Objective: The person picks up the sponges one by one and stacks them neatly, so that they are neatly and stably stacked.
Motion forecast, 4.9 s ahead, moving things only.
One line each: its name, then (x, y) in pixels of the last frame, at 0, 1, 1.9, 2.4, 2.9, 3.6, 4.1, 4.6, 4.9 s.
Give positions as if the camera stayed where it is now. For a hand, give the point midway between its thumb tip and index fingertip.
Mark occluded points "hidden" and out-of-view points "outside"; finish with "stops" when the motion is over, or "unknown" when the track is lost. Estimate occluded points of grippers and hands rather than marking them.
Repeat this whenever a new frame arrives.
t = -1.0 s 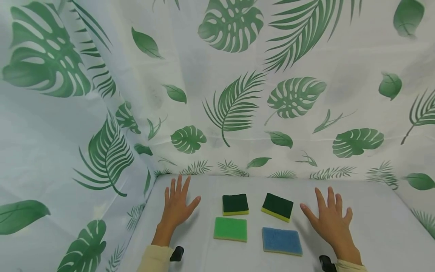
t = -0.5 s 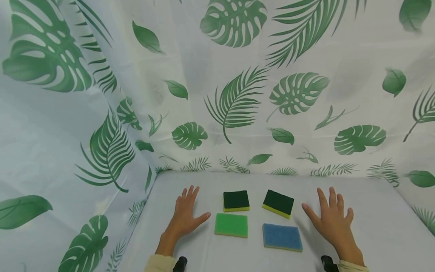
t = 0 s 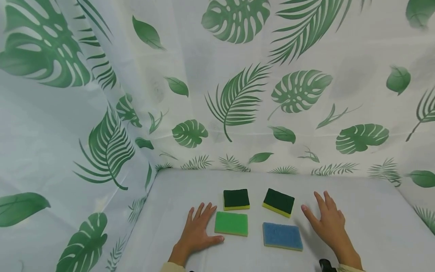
blue sponge: (282, 236) (282, 236) (282, 234) (282, 233) (272, 223) (246, 216) (236, 218) (232, 219) (231, 220)
right hand: (315, 199) (298, 218) (294, 232) (295, 229) (285, 220) (260, 212) (249, 215) (246, 216) (245, 217)

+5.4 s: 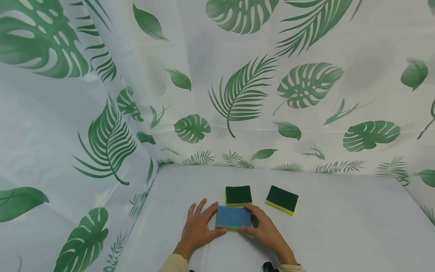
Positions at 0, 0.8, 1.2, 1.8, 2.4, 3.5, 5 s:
dark green and yellow sponge: (281, 200) (281, 200) (282, 199) (281, 199) (281, 199) (281, 200) (271, 193)
right hand: (247, 215) (269, 203) (292, 198) (295, 200) (298, 201) (297, 202) (289, 194)

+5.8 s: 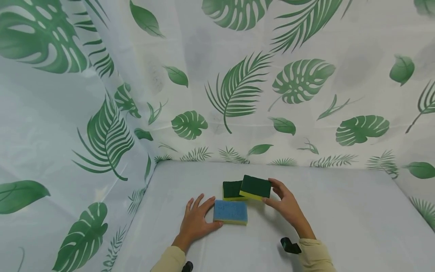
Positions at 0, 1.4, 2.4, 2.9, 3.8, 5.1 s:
dark green and yellow sponge: (256, 188) (234, 198) (232, 206) stops
right hand: (272, 187) (251, 197) (248, 204) (247, 205) (254, 196) (271, 184)

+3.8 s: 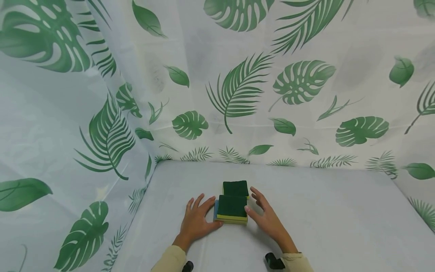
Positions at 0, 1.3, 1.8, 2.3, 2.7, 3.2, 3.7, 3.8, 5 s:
right hand: (254, 196) (271, 184) (269, 185) (261, 186) (257, 186) (254, 186) (253, 186) stops

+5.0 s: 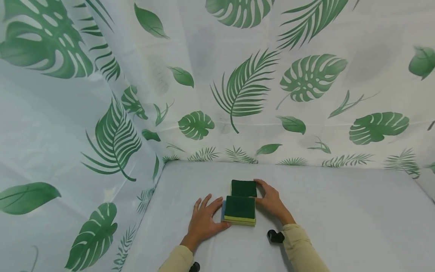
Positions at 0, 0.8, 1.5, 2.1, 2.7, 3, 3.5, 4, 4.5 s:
dark green and yellow sponge: (244, 189) (248, 187) (252, 186) (251, 182) (248, 185) (245, 189) (242, 194) (241, 200) (240, 203)
right hand: (259, 188) (263, 186) (267, 184) (267, 180) (264, 184) (262, 187) (259, 193) (256, 198) (257, 201)

